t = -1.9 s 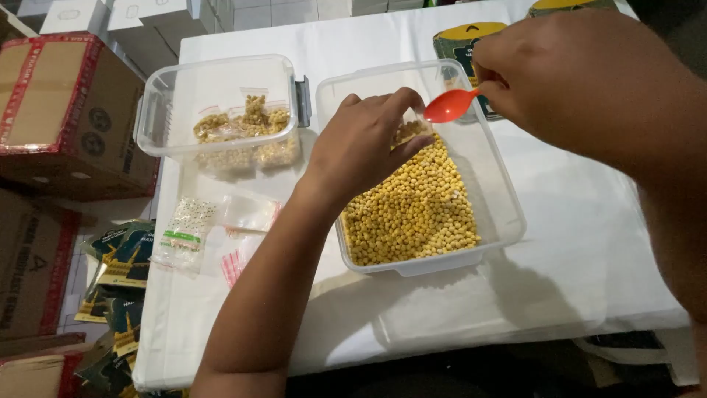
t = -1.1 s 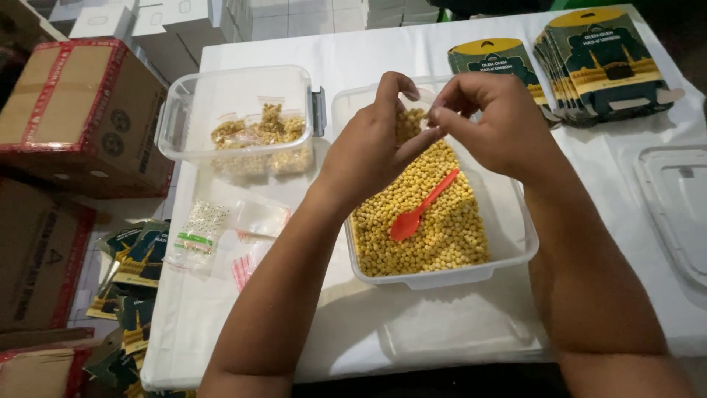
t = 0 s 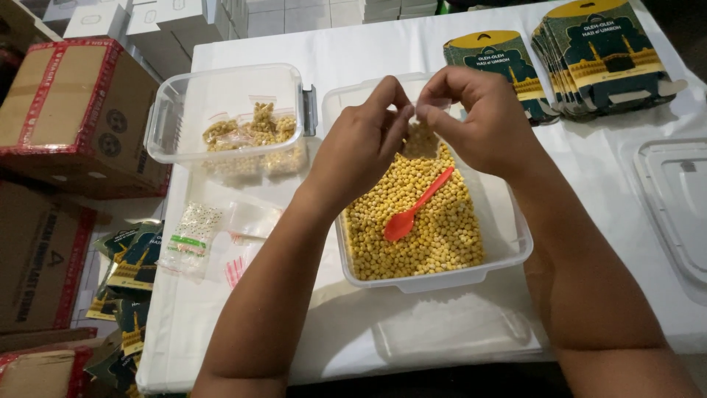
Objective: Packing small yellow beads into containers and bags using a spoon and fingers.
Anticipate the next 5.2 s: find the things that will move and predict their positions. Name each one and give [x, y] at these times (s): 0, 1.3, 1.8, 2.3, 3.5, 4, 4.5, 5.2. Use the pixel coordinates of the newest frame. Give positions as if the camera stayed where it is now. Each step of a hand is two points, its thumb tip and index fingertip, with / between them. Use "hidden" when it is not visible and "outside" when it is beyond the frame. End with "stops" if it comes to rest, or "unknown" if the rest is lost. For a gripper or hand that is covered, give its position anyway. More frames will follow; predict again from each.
small clear zip bag: hidden hidden hidden hidden [400, 101] [413, 112] [408, 121] [416, 124]
left hand: [414, 112]/[404, 116] [212, 80]/[189, 67] [156, 70]/[132, 56] [251, 278]/[257, 276] [390, 87]/[384, 59] [418, 108]/[410, 112] [405, 111]/[407, 124] [416, 123]/[415, 127]
right hand: [420, 107]/[422, 109] [404, 121]/[415, 123] [404, 123]/[415, 124] [399, 122]/[411, 124] [428, 100]/[415, 109] [407, 115]/[417, 123] [401, 123]/[410, 125] [419, 129]/[426, 130]

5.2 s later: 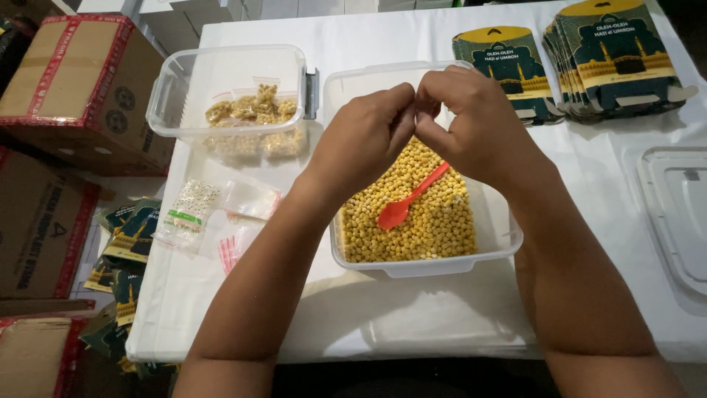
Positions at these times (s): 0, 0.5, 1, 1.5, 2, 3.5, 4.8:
red plastic spoon: [409, 200] [409, 200] [409, 200] [409, 200] [409, 200] [470, 139] [440, 173]
small clear zip bag: [416, 114] [419, 113] [426, 106] [425, 109] [420, 102] [408, 116] [402, 110]
left hand: [416, 112]/[416, 116] [416, 114]/[407, 121] [431, 110]/[430, 79] [430, 119]/[436, 78] [433, 122]/[425, 77] [432, 134]/[420, 95] [425, 116]/[414, 87]
right hand: [419, 119]/[427, 120] [419, 114]/[426, 113] [422, 97]/[433, 105] [421, 102]/[421, 112] [457, 90]/[445, 115] [503, 134]/[503, 132] [463, 162]/[464, 172]

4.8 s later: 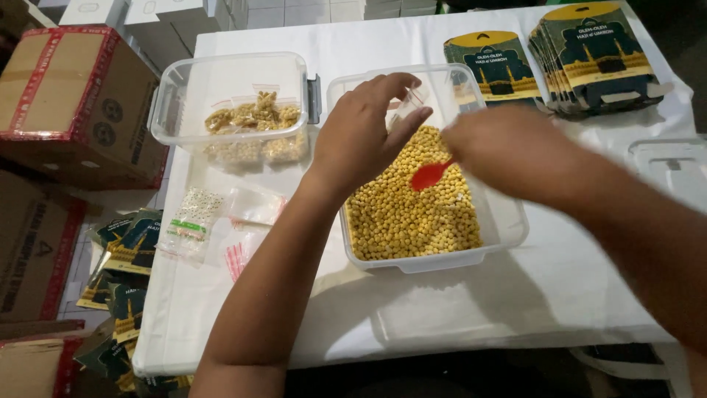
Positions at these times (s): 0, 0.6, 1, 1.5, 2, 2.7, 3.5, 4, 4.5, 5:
red plastic spoon: [440, 169] [435, 178] [497, 106] [479, 110] [470, 113] [484, 77] [428, 190] [490, 102] [485, 102] [483, 111]
small clear zip bag: [404, 108] [403, 101] [414, 127] [415, 132] [411, 129] [411, 112] [389, 92] [414, 124] [416, 126] [407, 113]
left hand: [428, 113]/[414, 86] [426, 110]/[412, 81] [437, 140]/[419, 111] [441, 147]/[427, 110] [442, 152]/[429, 110] [435, 120]/[425, 100] [411, 93]/[408, 75] [438, 136]/[424, 103] [442, 139]/[427, 106] [428, 115]/[419, 92]
right hand: [462, 157]/[463, 167] [456, 171]/[465, 178] [523, 103]/[527, 94] [499, 104]/[516, 103] [500, 106]/[504, 103] [545, 60]/[561, 92] [446, 182]/[444, 190] [520, 98]/[521, 90] [514, 90]/[517, 86] [514, 97]/[521, 107]

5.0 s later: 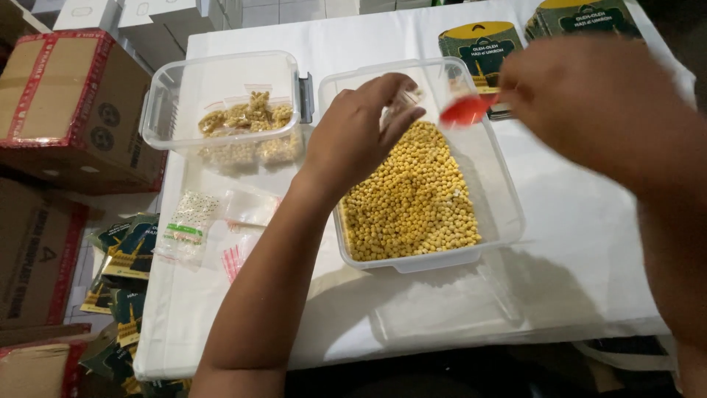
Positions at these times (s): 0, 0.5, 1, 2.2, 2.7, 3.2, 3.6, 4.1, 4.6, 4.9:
red plastic spoon: [477, 105] [424, 205] [485, 93] [395, 191] stops
small clear zip bag: [400, 109] [395, 101] [405, 119] [400, 118] [407, 126] [406, 115] [372, 100] [255, 103] [282, 112] hidden
left hand: [421, 111]/[412, 88] [418, 107]/[406, 82] [431, 130]/[414, 100] [400, 89]/[391, 99] [405, 101]/[394, 104] [398, 94]/[392, 101] [363, 72]/[357, 72] [244, 69]/[238, 70] [280, 121]/[274, 118] [293, 104]/[250, 113]
right hand: [509, 90]/[516, 100] [439, 193]/[445, 201] [516, 83]/[519, 77] [416, 91]/[421, 97] [413, 98]/[419, 103] [411, 93]/[420, 99] [419, 93]/[424, 103] [409, 109]/[413, 116] [408, 122]/[414, 125] [407, 123]/[413, 127]

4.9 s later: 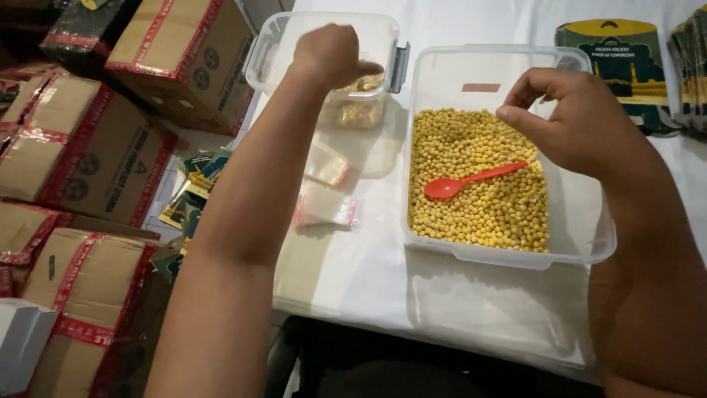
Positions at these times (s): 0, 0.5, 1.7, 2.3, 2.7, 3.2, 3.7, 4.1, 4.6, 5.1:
small clear zip bag: hidden hidden [312, 184] [509, 64] [535, 73] [534, 64] [520, 94] [519, 96] [526, 94] [533, 82]
left hand: [384, 72]/[342, 73] [313, 227]/[312, 229] [323, 192]/[323, 185] [522, 46]/outside [546, 89]/[525, 98] [514, 82]/[515, 93] [518, 84]/[496, 99] [511, 105]/[501, 105] [527, 106]/[560, 47] [532, 108]/[555, 50]
right hand: [502, 112]/[508, 118] [497, 114]/[510, 119] [493, 113]/[505, 115] [544, 72]/[535, 81] [520, 82]/[531, 89] [516, 89]/[519, 93] [527, 101]/[536, 101] [526, 102]/[540, 104] [537, 78]/[527, 92] [523, 93]/[547, 108]

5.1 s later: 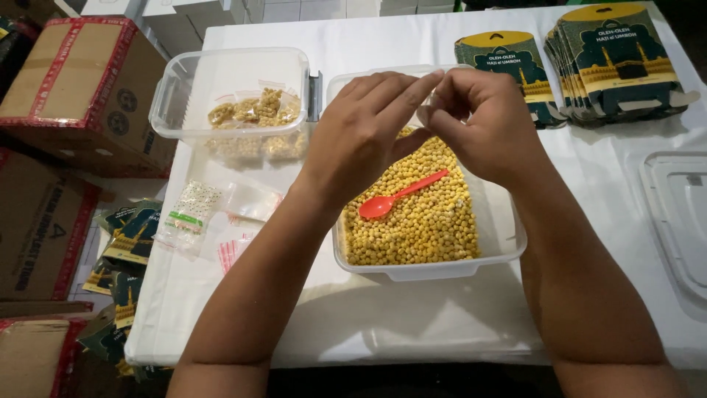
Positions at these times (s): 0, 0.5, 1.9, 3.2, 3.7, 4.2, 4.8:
red plastic spoon: [398, 196] [398, 196] [391, 209] [463, 127] [460, 127] [422, 135] [411, 214]
small clear zip bag: [429, 102] [429, 110] [393, 104] [402, 135] [406, 137] [395, 141] [389, 101]
left hand: [433, 124]/[438, 72] [433, 132]/[437, 91] [414, 127]/[406, 85] [425, 160]/[416, 117] [427, 158]/[422, 116] [432, 159]/[424, 132] [409, 111]/[400, 82]
right hand: [424, 111]/[446, 123] [425, 110]/[448, 133] [400, 180]/[413, 205] [481, 116]/[499, 122] [487, 118]/[507, 132] [473, 127]/[470, 130] [434, 209]/[431, 209]

